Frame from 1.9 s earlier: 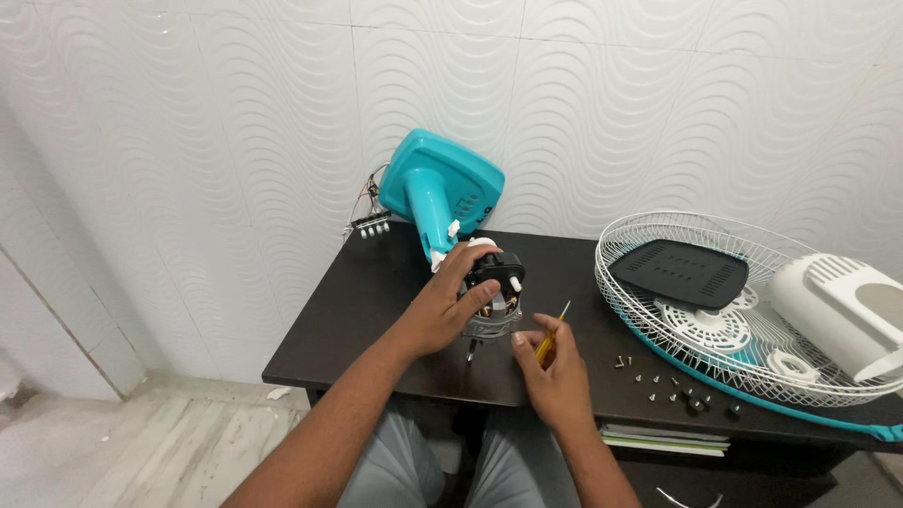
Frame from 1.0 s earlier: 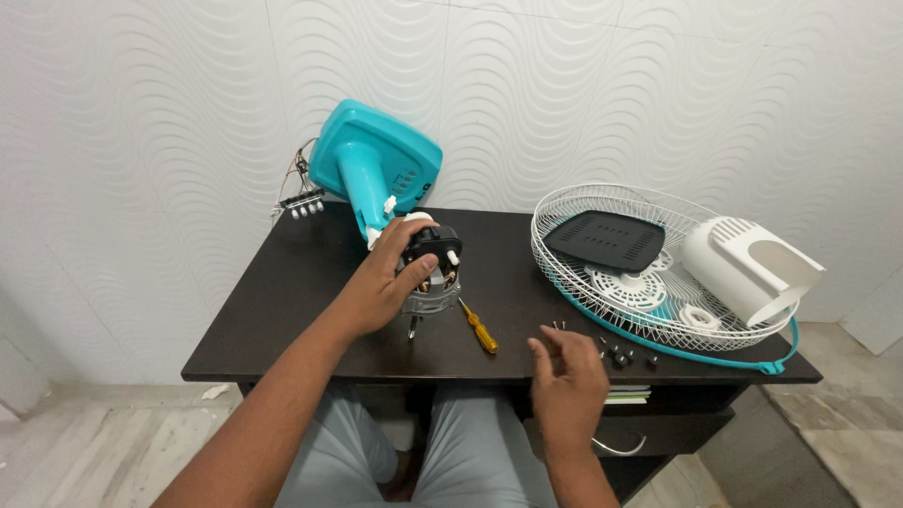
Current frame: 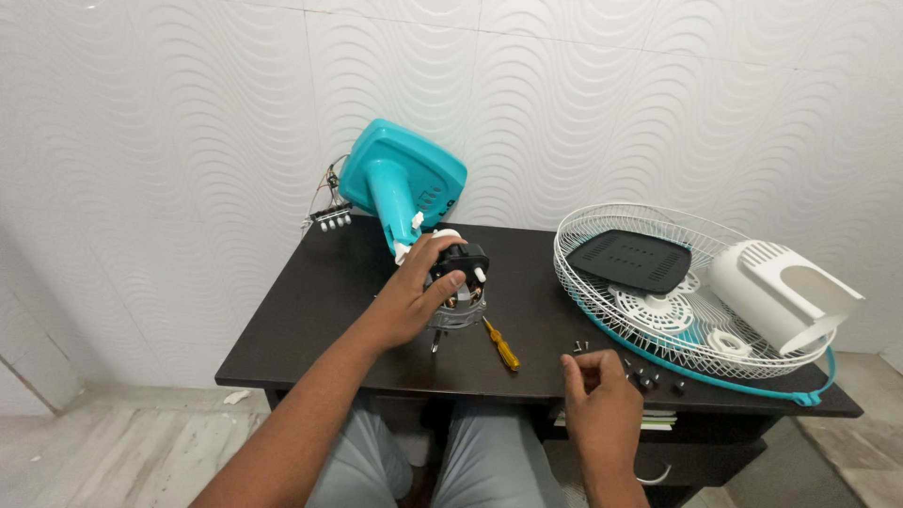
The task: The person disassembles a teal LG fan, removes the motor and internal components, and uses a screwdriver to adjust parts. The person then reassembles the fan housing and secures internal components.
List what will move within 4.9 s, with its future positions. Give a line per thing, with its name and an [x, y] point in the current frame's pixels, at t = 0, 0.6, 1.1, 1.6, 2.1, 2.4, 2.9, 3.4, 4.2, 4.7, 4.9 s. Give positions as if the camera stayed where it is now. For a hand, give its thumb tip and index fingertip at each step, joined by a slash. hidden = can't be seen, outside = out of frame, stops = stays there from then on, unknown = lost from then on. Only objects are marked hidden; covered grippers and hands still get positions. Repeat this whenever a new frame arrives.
small metal screw: [569, 357] [458, 274] [456, 268] stops
right hand: [568, 361]/[579, 368] [463, 285]/[467, 270] [460, 280]/[462, 263] [458, 276]/[461, 259] [459, 274]/[452, 257] [459, 274]/[457, 259] [460, 274]/[450, 251] [456, 278]/[451, 252] [461, 274]/[462, 260] stops

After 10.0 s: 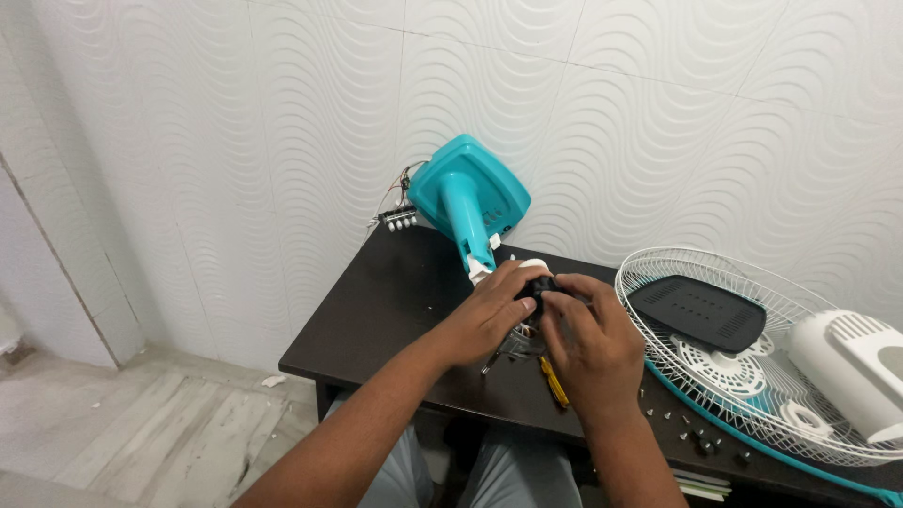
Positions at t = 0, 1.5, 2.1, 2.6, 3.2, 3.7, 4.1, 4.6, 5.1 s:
yellow-handled screwdriver: [550, 378] [550, 378] [555, 380] [617, 373] [591, 360] [587, 353] [583, 340] [589, 341] [589, 336]
right hand: [546, 308]/[552, 293] [589, 325]/[603, 334] [546, 382]/[563, 369] [614, 389]/[628, 377] [583, 369]/[601, 348] [579, 361]/[593, 341] [578, 347]/[591, 338] [584, 343]/[606, 348] [589, 345]/[611, 356]

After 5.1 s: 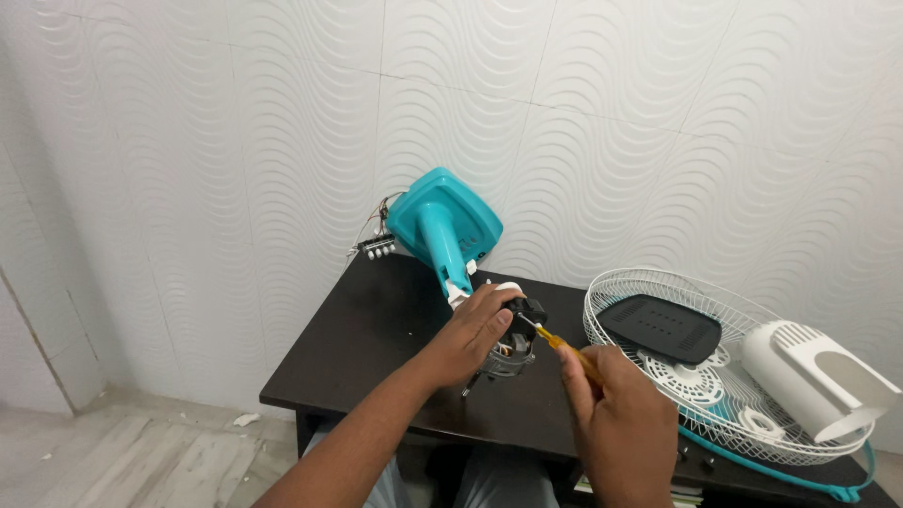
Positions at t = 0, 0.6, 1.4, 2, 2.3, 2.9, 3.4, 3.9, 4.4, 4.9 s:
yellow-handled screwdriver: [559, 346] [558, 339] [554, 341] [553, 342] [558, 346] [550, 342] [538, 344] [546, 345] [547, 338] [548, 335]
left hand: [506, 312]/[519, 297] [506, 310]/[520, 295] [506, 310]/[518, 294] [508, 313]/[519, 296] [505, 310]/[518, 294] [510, 311]/[521, 295] [516, 336]/[519, 299] [533, 353]/[522, 292] [532, 362]/[525, 292] [534, 372]/[524, 296]
right hand: [560, 355]/[581, 365] [568, 347]/[588, 359] [557, 352]/[581, 344] [562, 348]/[583, 372] [556, 358]/[579, 347] [546, 350]/[560, 342] [539, 367]/[556, 367] [536, 360]/[559, 348] [546, 356]/[559, 351] [559, 368]/[564, 340]

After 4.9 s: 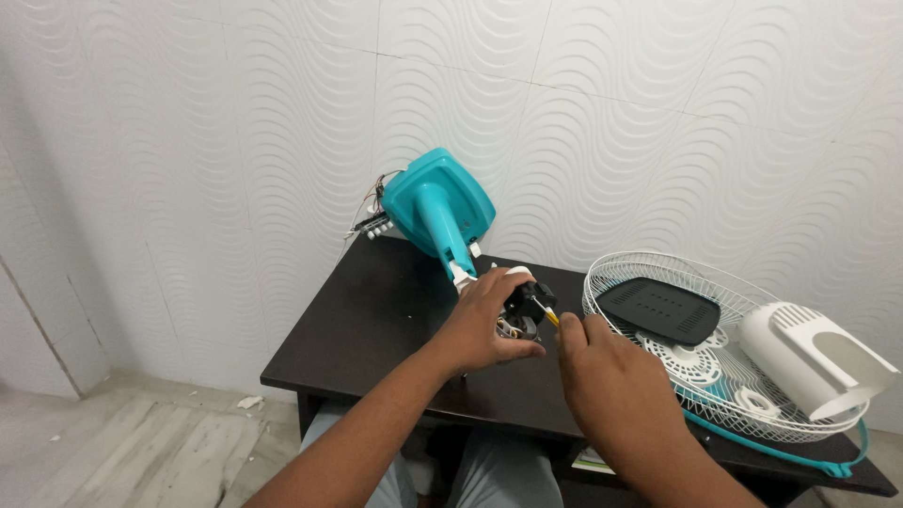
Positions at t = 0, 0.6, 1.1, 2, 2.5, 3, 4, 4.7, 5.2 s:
yellow-handled screwdriver: [553, 319] [554, 318] [548, 318] [550, 317] [554, 320] [554, 318] [585, 373] [583, 363] [583, 363]
right hand: [564, 352]/[569, 324] [562, 327]/[562, 336] [556, 344]/[567, 341] [551, 335]/[561, 329] [555, 326]/[560, 336] [559, 322]/[555, 324] [575, 384]/[585, 377] [490, 375]/[536, 317] [488, 352]/[537, 311]

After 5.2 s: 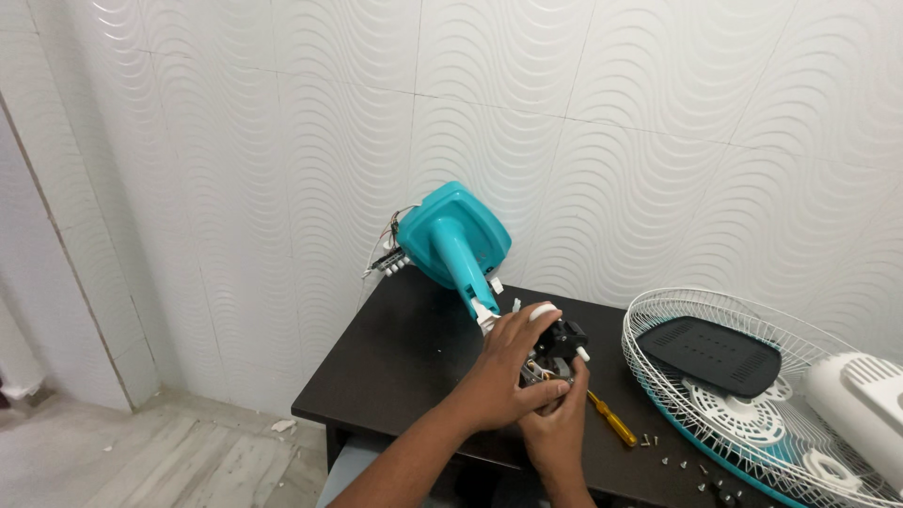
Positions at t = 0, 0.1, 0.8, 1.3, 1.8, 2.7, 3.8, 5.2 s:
teal fan stand with motor: [463, 270] [460, 269] [472, 275] [465, 282] [461, 284] [454, 298] [439, 308] [472, 299]
left hand: [563, 394]/[554, 314] [560, 395]/[555, 316] [423, 329]/[399, 293] [404, 311]/[355, 283] [360, 304]/[335, 291] [357, 303]/[338, 288] [360, 320]/[350, 294] [498, 435]/[473, 348]
right hand: [515, 392]/[568, 351] [516, 393]/[569, 353] [530, 390]/[575, 353] [583, 381]/[571, 370] [599, 367]/[567, 361] [598, 363]/[553, 362] [570, 340]/[559, 365] [443, 414]/[476, 367]

